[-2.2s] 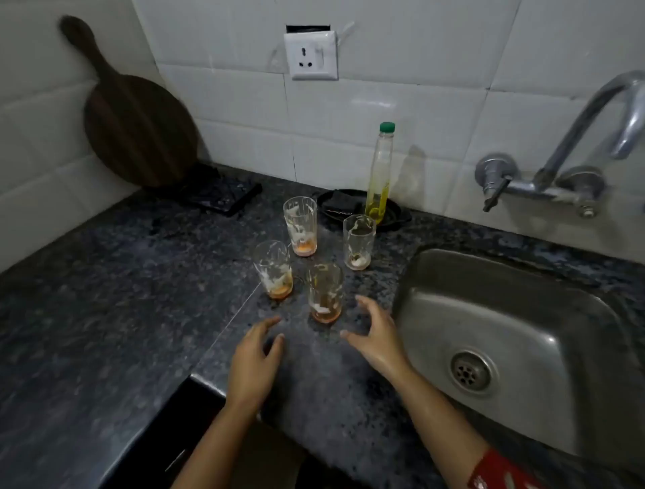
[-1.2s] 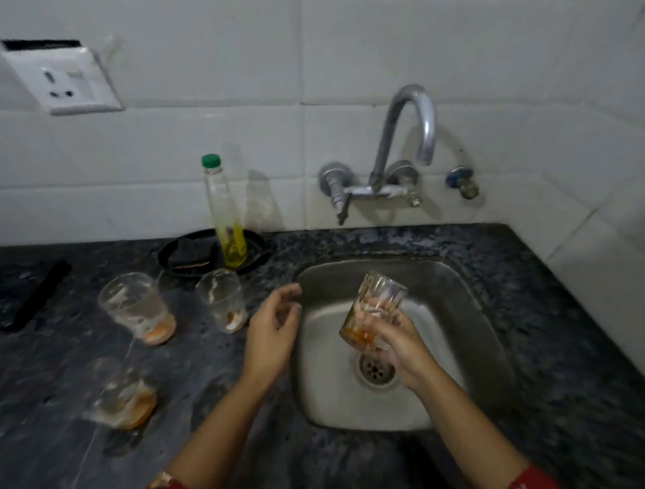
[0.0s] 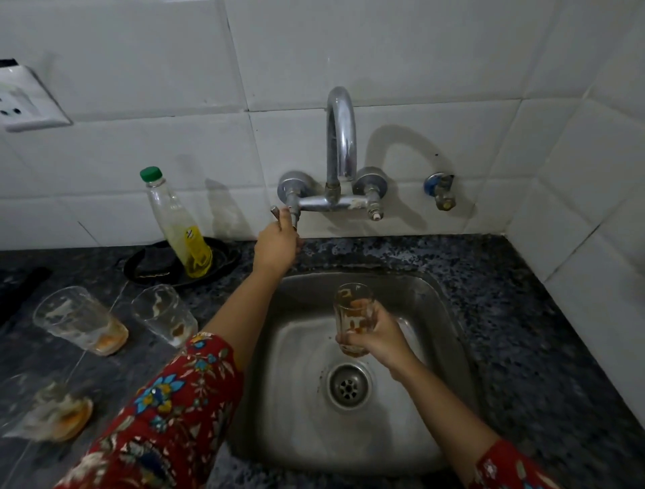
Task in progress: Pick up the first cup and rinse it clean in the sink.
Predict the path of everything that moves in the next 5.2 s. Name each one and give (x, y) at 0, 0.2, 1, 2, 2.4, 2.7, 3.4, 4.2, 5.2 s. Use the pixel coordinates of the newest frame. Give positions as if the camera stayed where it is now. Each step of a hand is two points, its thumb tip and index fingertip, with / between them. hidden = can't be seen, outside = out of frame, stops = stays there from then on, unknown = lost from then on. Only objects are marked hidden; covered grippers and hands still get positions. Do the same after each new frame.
clear drinking glass: (354, 319) (354, 315) (339, 336) (338, 336) (340, 340) (338, 342) (325, 351) (342, 333) (341, 340)
left hand: (284, 205)/(304, 233) (316, 311)/(315, 276) (337, 350)/(334, 329) (346, 355)/(344, 328) (349, 365)/(344, 328) (337, 377)/(337, 339) (309, 381)/(319, 342) (353, 349)/(347, 323) (343, 368)/(347, 326)
right hand: (337, 339)/(351, 307) (337, 337)/(349, 304) (334, 360)/(338, 358) (349, 350)/(347, 349) (341, 365)/(339, 363) (343, 366)/(327, 364) (342, 386)/(313, 363) (345, 352)/(341, 357) (346, 353)/(338, 341)

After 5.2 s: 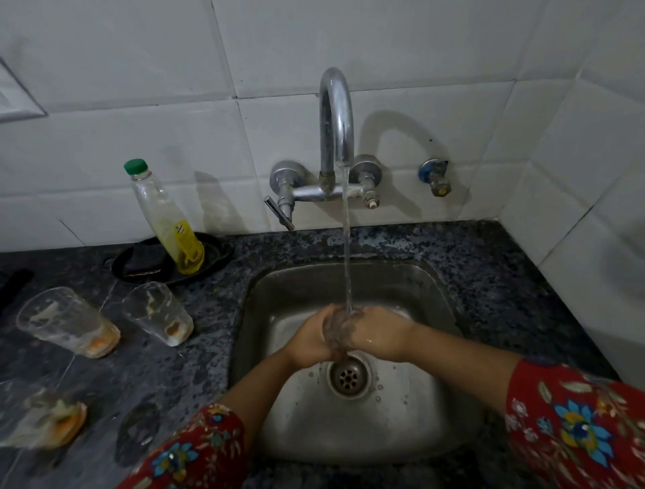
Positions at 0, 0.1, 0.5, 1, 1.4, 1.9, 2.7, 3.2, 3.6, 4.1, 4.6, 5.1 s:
clear drinking glass: (341, 330) (342, 332) (311, 379) (344, 336) (343, 328) (339, 332) (338, 330) (339, 328) (339, 324) (343, 328) (314, 377) (339, 309)
left hand: (344, 358)/(346, 315) (345, 365)/(348, 322) (287, 394)/(294, 350) (355, 358)/(356, 329) (355, 348)/(360, 321) (355, 354)/(360, 333) (344, 338)/(349, 320) (359, 335)/(357, 308) (357, 331)/(363, 313) (370, 336)/(359, 305) (347, 361)/(343, 362) (324, 292)/(356, 298)
right hand: (346, 343)/(338, 331) (347, 351)/(336, 339) (329, 390)/(317, 386) (359, 324)/(359, 330) (344, 317)/(345, 322) (344, 319)/(346, 321) (350, 305)/(341, 311) (353, 302)/(344, 303) (352, 293)/(347, 303) (336, 286)/(343, 310) (336, 341)/(329, 348) (340, 311)/(344, 297)

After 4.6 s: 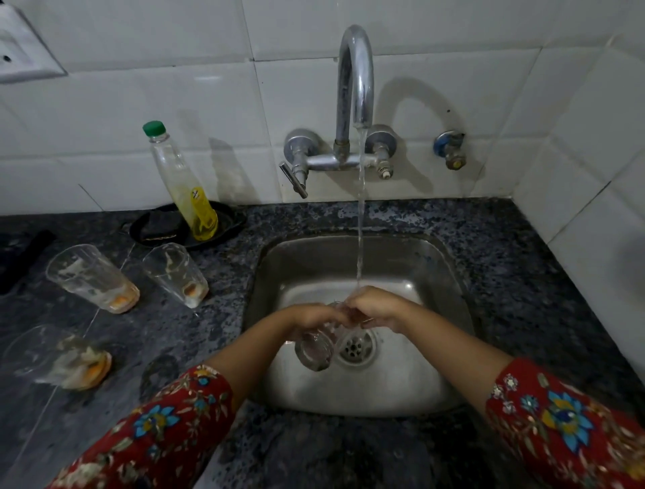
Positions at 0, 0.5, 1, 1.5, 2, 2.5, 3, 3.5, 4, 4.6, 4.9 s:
clear drinking glass: (322, 339) (349, 278) (345, 264) (345, 276) (340, 264) (358, 293) (364, 302) (364, 296) (363, 298) (345, 277) (364, 300)
left hand: (355, 325)/(351, 327) (335, 261)/(366, 268) (368, 257)/(350, 265) (348, 249)/(357, 261) (325, 247)/(350, 254) (361, 261)/(365, 264) (377, 261)/(380, 268) (306, 252)/(337, 259) (352, 276)/(361, 291) (332, 256)/(352, 276) (382, 277)/(365, 275)
right hand: (345, 306)/(337, 313) (350, 277)/(354, 265) (366, 287)/(369, 260) (341, 306)/(342, 300) (330, 280)/(356, 251) (352, 322)/(348, 313) (339, 306)/(345, 289) (347, 315)/(349, 287) (357, 315)/(365, 283) (345, 299)/(365, 262) (353, 333)/(367, 285)

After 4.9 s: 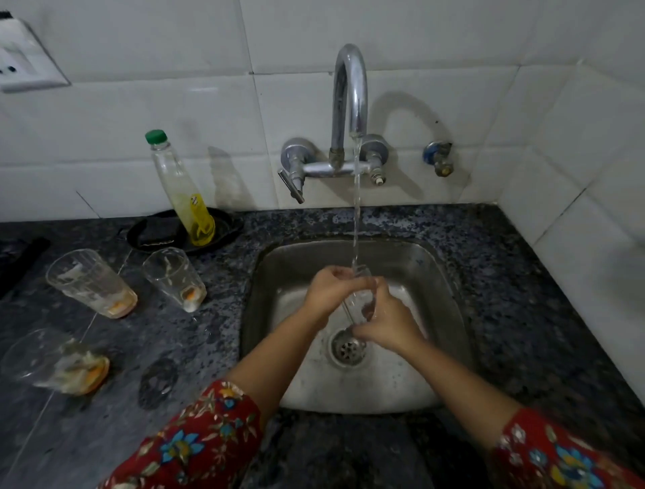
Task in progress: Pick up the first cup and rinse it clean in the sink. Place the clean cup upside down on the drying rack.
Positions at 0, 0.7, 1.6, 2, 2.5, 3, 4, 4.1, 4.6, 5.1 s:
clear drinking glass: (359, 300) (346, 289) (381, 277) (380, 280) (152, 227) outside outside stops
left hand: (376, 278)/(360, 276) (316, 199)/(277, 167) (338, 293)/(336, 263) (326, 299)/(326, 280) (33, 237)/(37, 222) outside outside outside outside outside
right hand: (349, 332)/(362, 286) (338, 319)/(346, 279) (371, 283)/(385, 253) (360, 290)/(381, 248) (162, 211)/(143, 235) outside outside outside outside (84, 361)/(36, 322)

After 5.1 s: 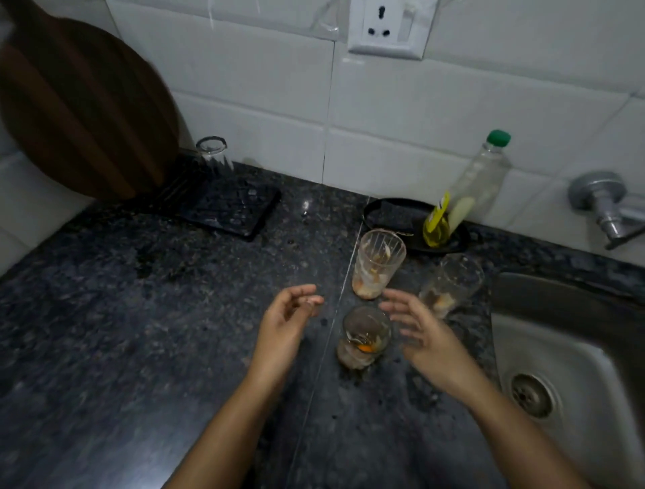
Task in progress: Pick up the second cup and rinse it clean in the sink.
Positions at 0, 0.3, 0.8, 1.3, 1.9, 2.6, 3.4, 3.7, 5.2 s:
clear drinking glass: (364, 337) (364, 335) (602, 379) outside outside outside (615, 347) (621, 344) (601, 361)
metal tap lever handle: (625, 238) (625, 238) (625, 238) (642, 235) (625, 220) (629, 231) stops
left hand: (311, 299)/(318, 289) (314, 311)/(321, 300) (480, 321)/(490, 311) outside/(644, 250) outside/(625, 254) outside (630, 378)/(626, 343) (627, 367)/(636, 343) (589, 392)/(591, 351)
right hand: (396, 349)/(377, 300) (341, 364)/(357, 320) outside/(556, 347) outside outside outside (628, 376)/(614, 365) (632, 368)/(611, 352) (639, 404)/(610, 378)

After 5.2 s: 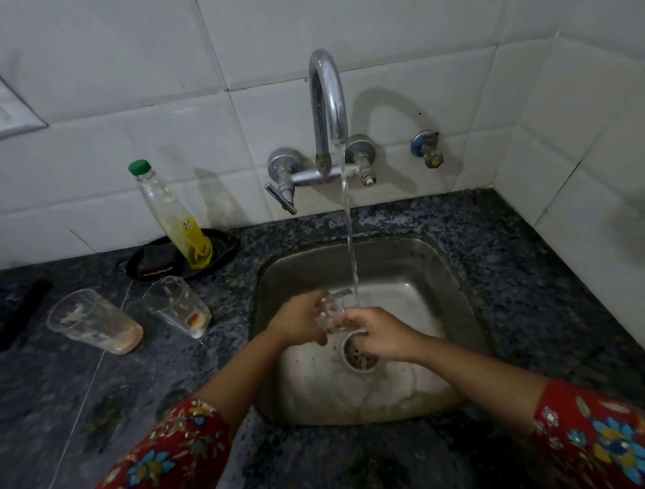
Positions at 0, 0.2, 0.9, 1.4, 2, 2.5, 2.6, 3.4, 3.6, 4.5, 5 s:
clear drinking glass: (332, 311) (352, 298) (343, 295) (346, 303) (344, 311) (334, 316) (341, 307) (344, 293) (347, 295) (350, 286) (328, 337)
left hand: (326, 343)/(331, 303) (351, 332)/(353, 291) (349, 317)/(352, 288) (350, 330)/(353, 295) (341, 335)/(336, 295) (350, 341)/(342, 313) (359, 328)/(359, 306) (362, 310)/(363, 289) (366, 307)/(360, 286) (368, 307)/(349, 274) (327, 303)/(350, 328)
right hand: (353, 336)/(331, 324) (371, 315)/(364, 317) (361, 294)/(355, 298) (362, 319)/(355, 316) (355, 339)/(334, 331) (358, 297)/(349, 309) (357, 291)/(354, 302) (347, 264)/(345, 279) (348, 265)/(348, 275) (341, 253)/(341, 276) (355, 311)/(350, 321)

